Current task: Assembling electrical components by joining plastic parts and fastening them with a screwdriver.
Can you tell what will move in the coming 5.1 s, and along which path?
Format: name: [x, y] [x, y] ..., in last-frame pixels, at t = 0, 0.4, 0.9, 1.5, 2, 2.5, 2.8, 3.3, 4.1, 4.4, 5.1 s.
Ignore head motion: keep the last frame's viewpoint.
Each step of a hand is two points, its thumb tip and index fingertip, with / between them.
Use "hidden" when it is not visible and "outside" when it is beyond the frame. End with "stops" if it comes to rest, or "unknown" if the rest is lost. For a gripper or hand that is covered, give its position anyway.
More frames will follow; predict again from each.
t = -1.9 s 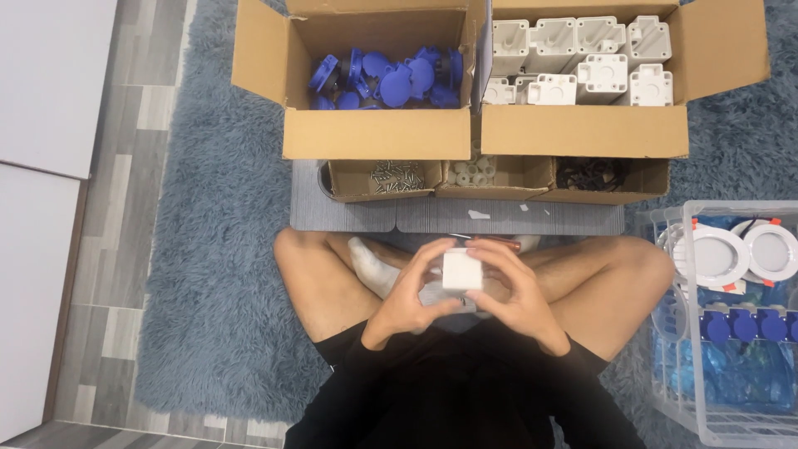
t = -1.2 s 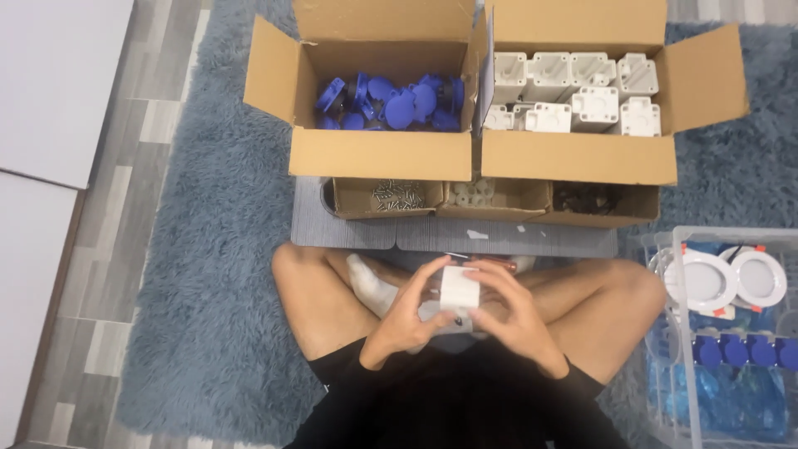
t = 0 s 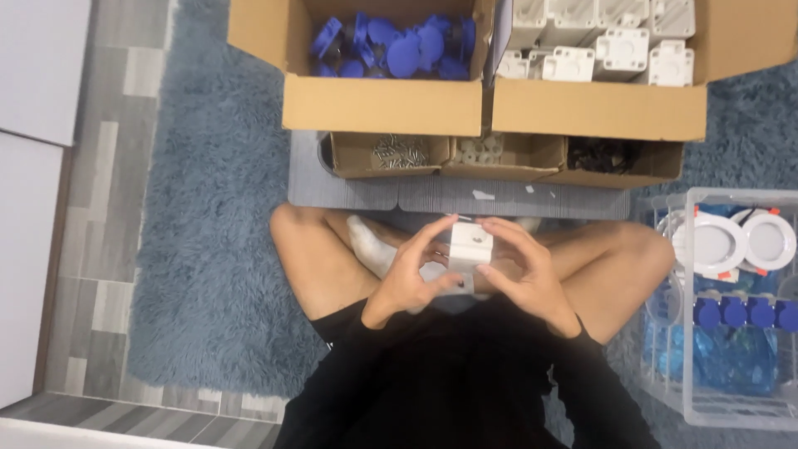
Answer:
white plastic socket housing: [470, 246] [465, 248] [459, 250] [457, 258] [455, 258] [448, 245] [448, 220] [508, 200] [506, 68] [521, 55] [521, 55]
left hand: [466, 280]/[455, 216] [445, 259]/[453, 221] [423, 254]/[442, 224] [433, 275]/[440, 235] [435, 282]/[440, 233] [456, 276]/[443, 218] [462, 246]/[440, 198] [491, 268]/[464, 230] [496, 306]/[500, 292] [496, 309]/[503, 296] [490, 287]/[493, 278]
right hand: [475, 269]/[480, 224] [461, 274]/[487, 216] [453, 272]/[486, 221] [458, 281]/[486, 230] [461, 281]/[485, 233] [490, 237]/[507, 209] [484, 228]/[490, 204] [510, 231]/[540, 177] [502, 67]/[508, 39] [628, 204]/[651, 177] [691, 306]/[723, 303]

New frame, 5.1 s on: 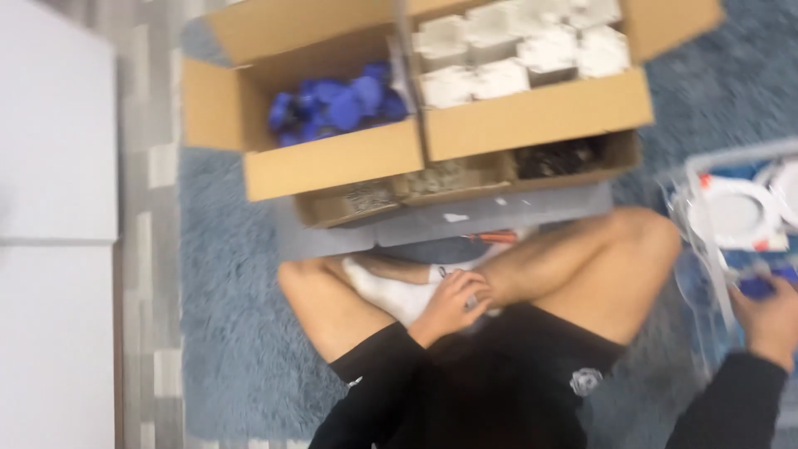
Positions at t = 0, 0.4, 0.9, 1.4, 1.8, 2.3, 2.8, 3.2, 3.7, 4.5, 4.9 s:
white socket with blue cap: [754, 288] [767, 263] [428, 239] [426, 235] [427, 234] [425, 235] [426, 232] [432, 236] [428, 238] [419, 233] [420, 234]
orange-handled screwdriver: [487, 236] [487, 236] hidden hidden hidden hidden hidden hidden hidden hidden [484, 262]
left hand: [488, 301]/[489, 292] [473, 284]/[475, 267] [422, 246]/[429, 224] [432, 236]/[416, 237] [416, 241]/[420, 232] [428, 244]/[428, 231] [428, 234]/[426, 223] [449, 215]/[443, 212] [447, 232]/[445, 215] [442, 245]/[431, 225] [442, 244]/[431, 224]
right hand: [731, 285]/[768, 277] [752, 274]/[764, 273] [442, 254]/[447, 221] [439, 250]/[442, 216] [440, 249]/[443, 215] [437, 248]/[440, 215] [435, 247]/[440, 214] [436, 245]/[442, 216] [439, 245]/[445, 212] [487, 246]/[488, 237] [487, 265]/[488, 252]

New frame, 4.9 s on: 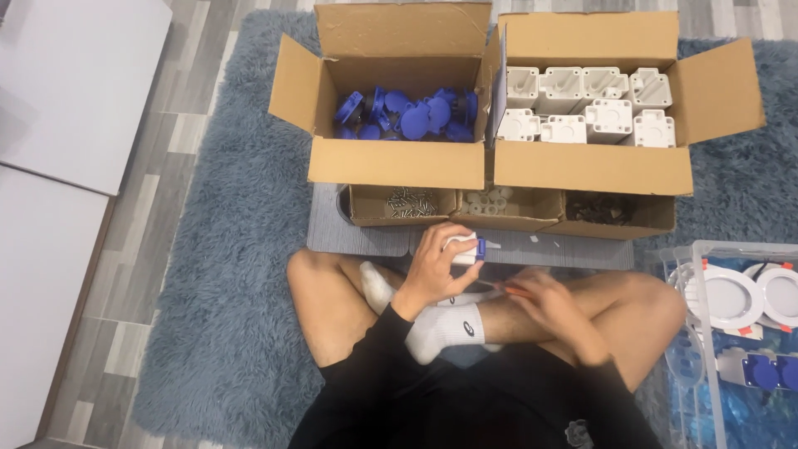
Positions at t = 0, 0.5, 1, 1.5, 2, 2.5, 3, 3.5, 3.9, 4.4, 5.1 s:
orange-handled screwdriver: [511, 289] [597, 301] [583, 288] [592, 283] [586, 285] [580, 283] [582, 280] stops
right hand: [509, 295]/[511, 284] [627, 315]/[628, 303] [617, 298]/[617, 289] [624, 289]/[626, 284] [612, 280]/[601, 278] [603, 295]/[597, 275] [599, 295]/[604, 278] [605, 286]/[608, 270] [609, 271]/[598, 268] [615, 272]/[600, 263] [605, 278]/[603, 265]

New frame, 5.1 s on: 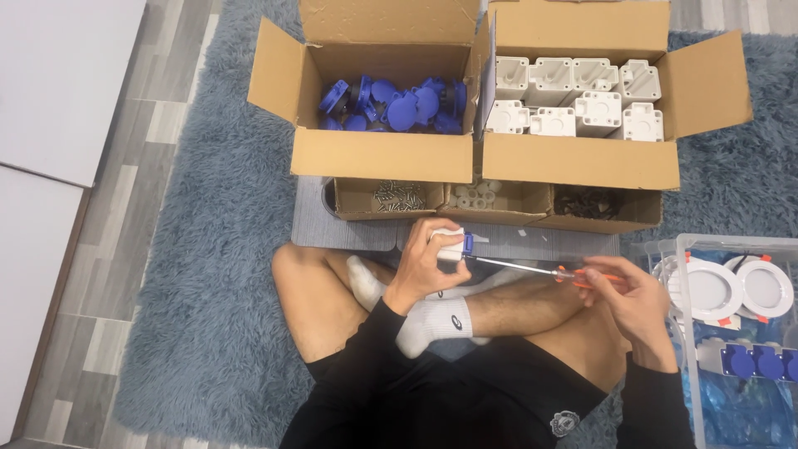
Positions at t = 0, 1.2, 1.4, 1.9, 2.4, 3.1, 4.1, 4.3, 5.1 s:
orange-handled screwdriver: [570, 276] [574, 270] [572, 274] [573, 270] [577, 272] [588, 266] [588, 273] [587, 274] [576, 271]
left hand: [462, 259]/[459, 237] [463, 260]/[459, 238] [463, 260]/[460, 238] [463, 260]/[460, 237] [466, 257]/[463, 235] [417, 196]/[412, 197] [466, 264]/[475, 236] [456, 263]/[469, 246] [471, 254]/[471, 247]
right hand: [589, 275]/[587, 262] [590, 285]/[593, 264] [595, 275]/[584, 263] [591, 280]/[585, 259] [595, 286]/[593, 269] [607, 282]/[607, 268] [620, 281]/[613, 269] [619, 282]/[613, 271] [603, 278]/[598, 267]

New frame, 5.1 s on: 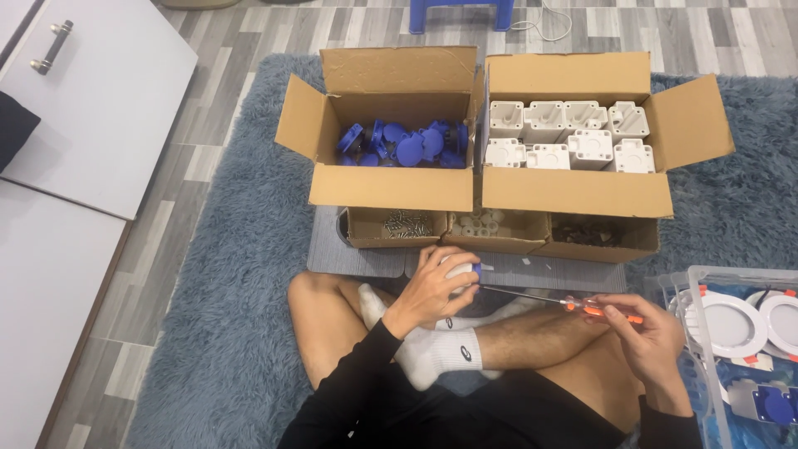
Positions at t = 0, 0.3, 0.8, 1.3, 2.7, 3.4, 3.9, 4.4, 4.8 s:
white socket with blue cap: [463, 276] [462, 278] [463, 279] [462, 277] [463, 283] [461, 291] [458, 293] [462, 283] [462, 283]
orange-handled screwdriver: [580, 306] [579, 306] [578, 304] [580, 303] [578, 312] [577, 322] [581, 323] [576, 306] [573, 315]
left hand: [475, 286]/[475, 280] [476, 287]/[474, 283] [472, 290]/[474, 286] [474, 288]/[474, 285] [469, 294]/[477, 280] [469, 302]/[470, 295] [468, 302]/[469, 295] [471, 296]/[475, 287] [472, 296]/[475, 288]
right hand: [607, 312]/[601, 302] [607, 310]/[600, 301] [607, 304]/[596, 300] [607, 307]/[597, 302] [592, 323]/[594, 307] [596, 328]/[585, 315] [600, 340]/[597, 318] [591, 325]/[593, 303] [588, 330]/[588, 311]

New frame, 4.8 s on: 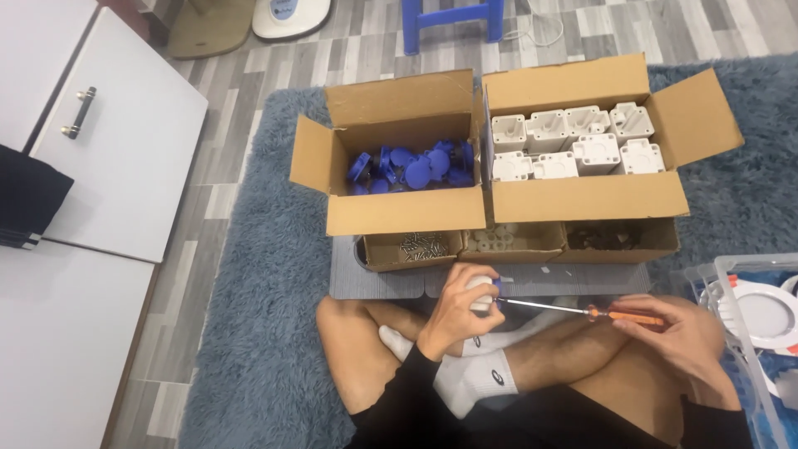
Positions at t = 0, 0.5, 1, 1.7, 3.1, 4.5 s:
left hand: [494, 306]/[496, 297] [494, 306]/[497, 296] [493, 305]/[495, 295] [493, 304]/[496, 296] [494, 294]/[497, 292] [482, 304]/[484, 284]
right hand: [619, 327]/[616, 307] [620, 328]/[616, 313] [620, 318]/[611, 311] [624, 311]/[610, 309] [626, 319]/[620, 305] [646, 323]/[639, 316]

